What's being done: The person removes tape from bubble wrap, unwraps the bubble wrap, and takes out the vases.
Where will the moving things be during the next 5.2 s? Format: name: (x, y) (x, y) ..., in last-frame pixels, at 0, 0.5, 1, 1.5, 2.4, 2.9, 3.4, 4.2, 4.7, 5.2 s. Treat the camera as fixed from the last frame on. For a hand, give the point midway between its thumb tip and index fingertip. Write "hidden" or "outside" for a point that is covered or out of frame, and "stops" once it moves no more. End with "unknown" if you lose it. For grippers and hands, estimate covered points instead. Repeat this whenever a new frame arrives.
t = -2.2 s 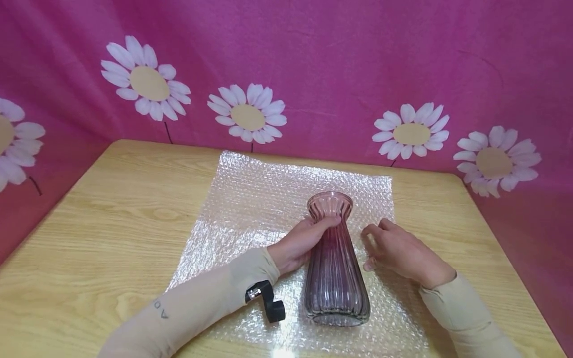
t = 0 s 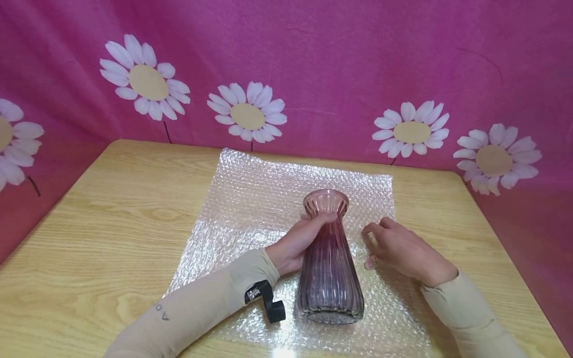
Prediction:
left hand: (339, 219) (339, 219) (339, 219) (335, 217) (339, 218) (344, 219) (344, 216) (349, 218) (356, 215) (359, 224)
right hand: (364, 247) (363, 246) (363, 245) (363, 247) (363, 246) (363, 246) (362, 246) (362, 246) (361, 245) (358, 237)

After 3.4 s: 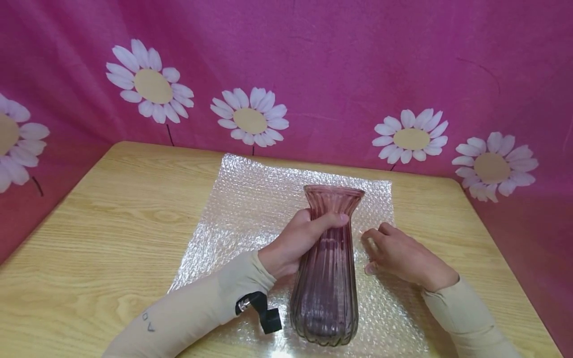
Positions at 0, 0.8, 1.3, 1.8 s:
left hand: (345, 220) (349, 221) (357, 218) (360, 228)

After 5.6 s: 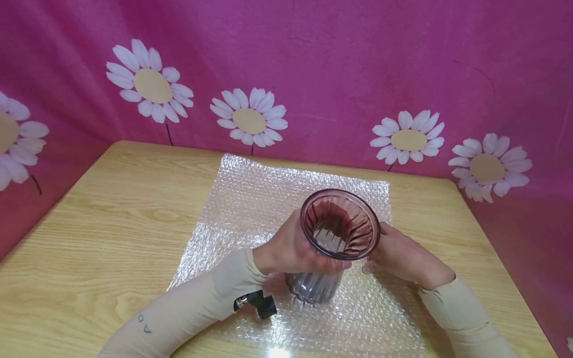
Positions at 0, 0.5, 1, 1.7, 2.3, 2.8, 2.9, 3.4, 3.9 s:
purple ribbed glass vase: (326, 253) (318, 241) (312, 234) (303, 223) (297, 216) (293, 212) (292, 211) (287, 206) (282, 201)
left hand: (348, 241) (341, 228) (334, 217) (326, 206) (318, 196) (316, 192) (314, 192) (310, 185) (303, 178)
right hand: (351, 238) (358, 244) (361, 251) stops

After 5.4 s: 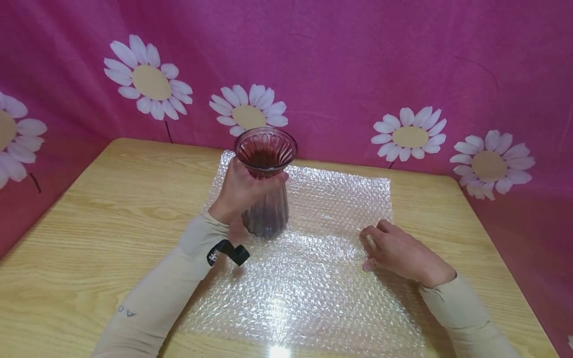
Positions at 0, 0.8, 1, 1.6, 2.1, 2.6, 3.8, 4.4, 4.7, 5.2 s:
purple ribbed glass vase: (265, 187) (259, 182) (258, 181) (254, 178) (251, 175) (246, 172) (230, 166) (218, 160) (213, 158) (206, 155)
left hand: (283, 163) (277, 158) (274, 157) (270, 154) (266, 152) (261, 148) (246, 140) (232, 132) (226, 128) (219, 128)

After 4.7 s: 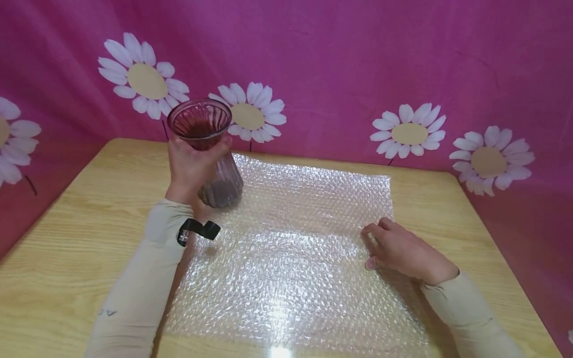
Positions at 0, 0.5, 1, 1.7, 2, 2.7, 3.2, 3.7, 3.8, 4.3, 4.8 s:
purple ribbed glass vase: (211, 157) (204, 155) (199, 154) (192, 153) (188, 153) (183, 153) (181, 153) stops
left hand: (224, 127) (217, 127) (213, 126) (204, 124) (200, 123) (197, 123) (192, 122) stops

